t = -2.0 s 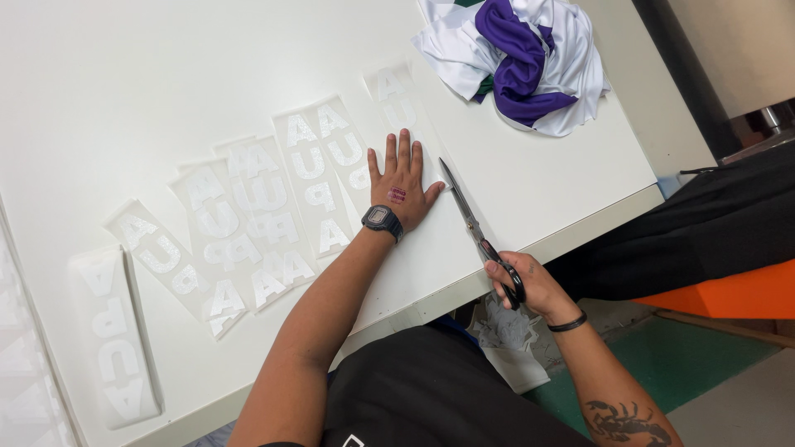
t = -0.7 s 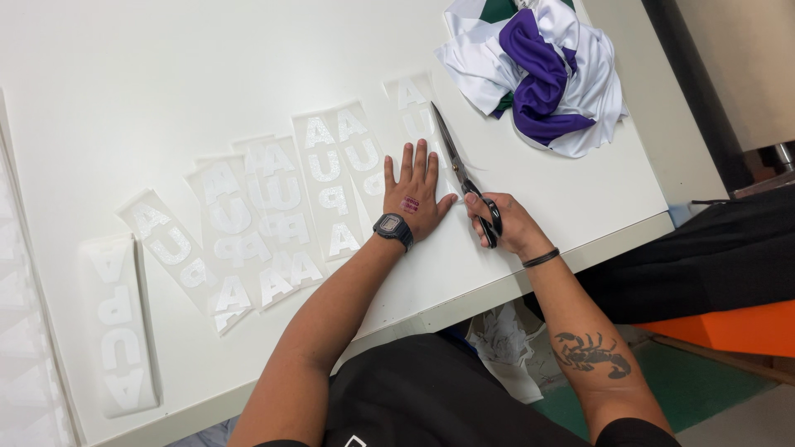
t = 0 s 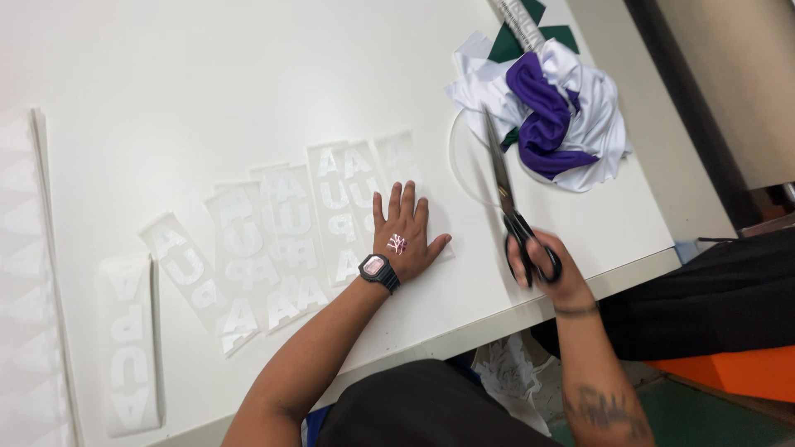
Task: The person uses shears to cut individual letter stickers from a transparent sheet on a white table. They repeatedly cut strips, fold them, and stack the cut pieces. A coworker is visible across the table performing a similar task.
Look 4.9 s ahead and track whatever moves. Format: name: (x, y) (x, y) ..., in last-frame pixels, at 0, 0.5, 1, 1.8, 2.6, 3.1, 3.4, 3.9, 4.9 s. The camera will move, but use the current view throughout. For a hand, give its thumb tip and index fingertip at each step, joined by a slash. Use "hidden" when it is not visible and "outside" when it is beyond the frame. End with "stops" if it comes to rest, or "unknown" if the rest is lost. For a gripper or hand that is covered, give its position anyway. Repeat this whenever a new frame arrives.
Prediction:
black-handled shears: (509, 209) (506, 187) (505, 173) (506, 192) stops
bundle of letter sticker strips: (298, 236) (298, 236) (298, 236) (333, 216) (313, 236) (345, 272) (348, 279) (360, 287) (352, 302)
left hand: (451, 234)/(425, 191) (466, 281)/(470, 277) outside (336, 266)/(325, 238) (372, 290)/(336, 243) (349, 312)/(322, 251) (344, 293)/(320, 252) (343, 305)/(335, 278) (332, 347)/(317, 297)

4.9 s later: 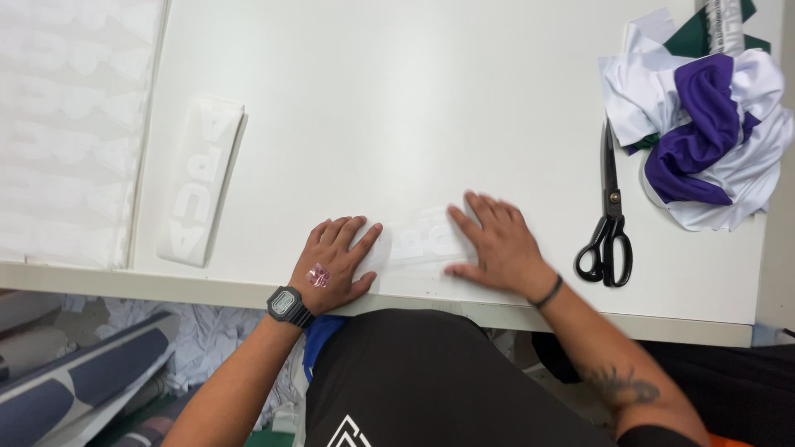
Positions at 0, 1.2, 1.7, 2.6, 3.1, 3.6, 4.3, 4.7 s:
bundle of letter sticker strips: (416, 242) (409, 282) (419, 185) (449, 193) (447, 184) (431, 197) (421, 198) (420, 214)
left hand: (373, 276)/(380, 223) (364, 272)/(363, 253) (384, 200)/(385, 185) (395, 206)/(398, 194) (384, 201)/(387, 188) (374, 218)/(380, 205) (430, 144)/(467, 152) (425, 142)/(464, 164)
right hand: (445, 268)/(453, 205) (450, 292)/(451, 271) (478, 208)/(477, 196) (573, 238)/(560, 192) (550, 215)/(540, 165) (499, 204)/(500, 197) (442, 142)/(438, 77) (434, 161)/(424, 122)

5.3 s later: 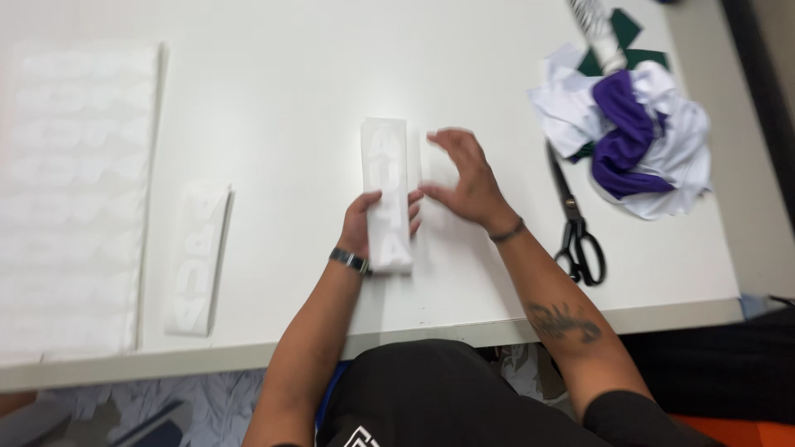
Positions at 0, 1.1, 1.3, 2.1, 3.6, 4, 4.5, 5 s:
bundle of letter sticker strips: (388, 195) (383, 189) (382, 189) (378, 191) (413, 254) (409, 253) (404, 253) (314, 185)
left hand: (382, 188)/(422, 189) (360, 172)/(398, 159) (360, 174)/(397, 162) (364, 175)/(393, 170) (382, 193)/(438, 188) (386, 195)/(441, 191) (382, 190)/(435, 186) (310, 248)/(293, 230)
right hand: (418, 197)/(424, 147) (387, 273)/(386, 226) (390, 263)/(387, 226) (397, 245)/(394, 235) (410, 184)/(398, 165) (410, 184)/(395, 171) (407, 182)/(393, 169) (317, 118)/(322, 116)

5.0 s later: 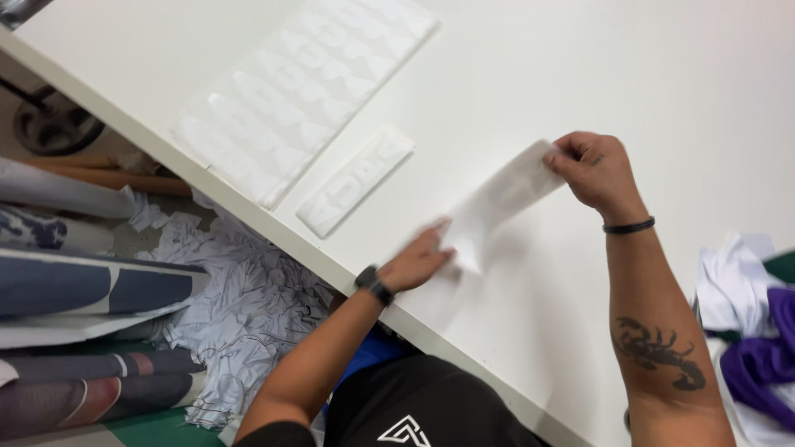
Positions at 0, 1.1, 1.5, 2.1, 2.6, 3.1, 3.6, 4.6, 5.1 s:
bundle of letter sticker strips: (499, 201) (369, 197) (370, 178) (367, 185) (361, 184) stops
transparent sheet of white letters: (308, 93) (308, 93) (308, 93) (308, 93) (308, 93) (308, 93) (307, 79) (350, 71) (542, 233)
left hand: (454, 244)/(441, 220) (363, 194)/(409, 210) (370, 182)/(401, 188) (332, 218)/(330, 211) (360, 237)/(331, 207) (362, 234)/(343, 211) (318, 181)/(298, 161) (281, 138)/(281, 122) (463, 267)/(470, 263)
right hand: (546, 156)/(548, 157) (420, 182)/(430, 137) (420, 142)/(421, 136) (404, 146)/(410, 147) (403, 173)/(377, 128) (406, 159)/(363, 148) (380, 148)/(363, 106) (389, 79)/(385, 84) (590, 317)/(617, 293)

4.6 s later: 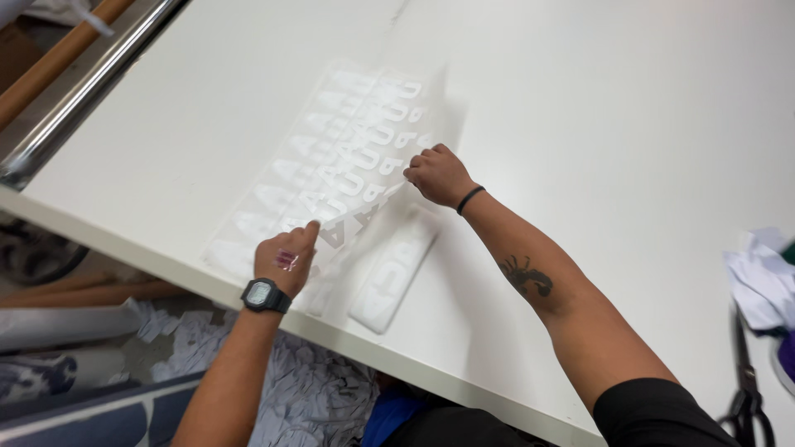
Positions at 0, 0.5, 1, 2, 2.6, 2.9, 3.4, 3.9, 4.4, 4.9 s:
black-handled shears: (745, 379) (745, 379) (757, 395) outside (600, 407) (594, 397) (596, 399) (593, 400) (592, 386) (585, 347)
transparent sheet of white letters: (366, 168) (591, 285) (656, 297) (673, 276) (670, 267) (667, 265) (665, 265) (665, 261) stops
left hand: (316, 246)/(314, 231) (521, 332)/(526, 326) (524, 341)/(524, 309) (542, 333)/(544, 304) (535, 321)/(535, 314) (535, 318)/(537, 298) (532, 318)/(534, 296) (544, 305)/(534, 268) stops
right hand: (409, 172)/(405, 176) (643, 347)/(662, 320) (732, 430)/(750, 427) outside outside (594, 444)/outside (595, 445)/outside (588, 444)/outside (586, 425)/outside (579, 375)/(575, 398)

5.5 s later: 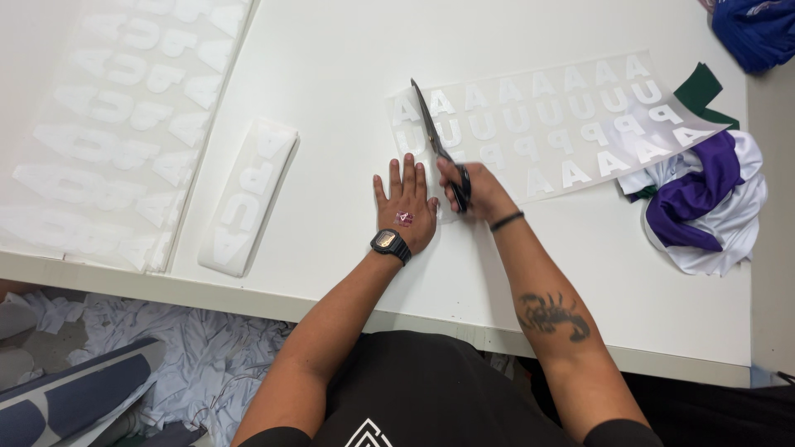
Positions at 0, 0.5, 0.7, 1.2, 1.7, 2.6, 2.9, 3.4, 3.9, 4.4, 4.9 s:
black-handled shears: (437, 147) (503, 287) (517, 322) (503, 288) (501, 285) (497, 254) (496, 244) (489, 215) (471, 173) (512, 183) (523, 320)
transparent sheet of white letters: (547, 130) (558, 134) (564, 132) (555, 135) (555, 136) (539, 125) (540, 123) (535, 124) (535, 122) (552, 116) (564, 150)
left hand: (432, 201)/(417, 164) (442, 200)/(423, 161) (474, 193)/(455, 152) (464, 201)/(447, 159) (464, 202)/(447, 160) (466, 202)/(449, 156) (465, 200)/(446, 153) (464, 198)/(445, 151) (465, 199)/(445, 152) (416, 223)/(402, 172) (461, 220)/(452, 163)
right hand: (435, 155)/(439, 184) (517, 322)/(506, 337) (525, 358)/(519, 375) (513, 322)/(511, 342) (506, 316)/(510, 339) (505, 283)/(508, 303) (503, 272)/(508, 293) (499, 239)/(506, 260) (476, 190)/(483, 214) (538, 219)/(517, 234) (532, 359)/(523, 372)

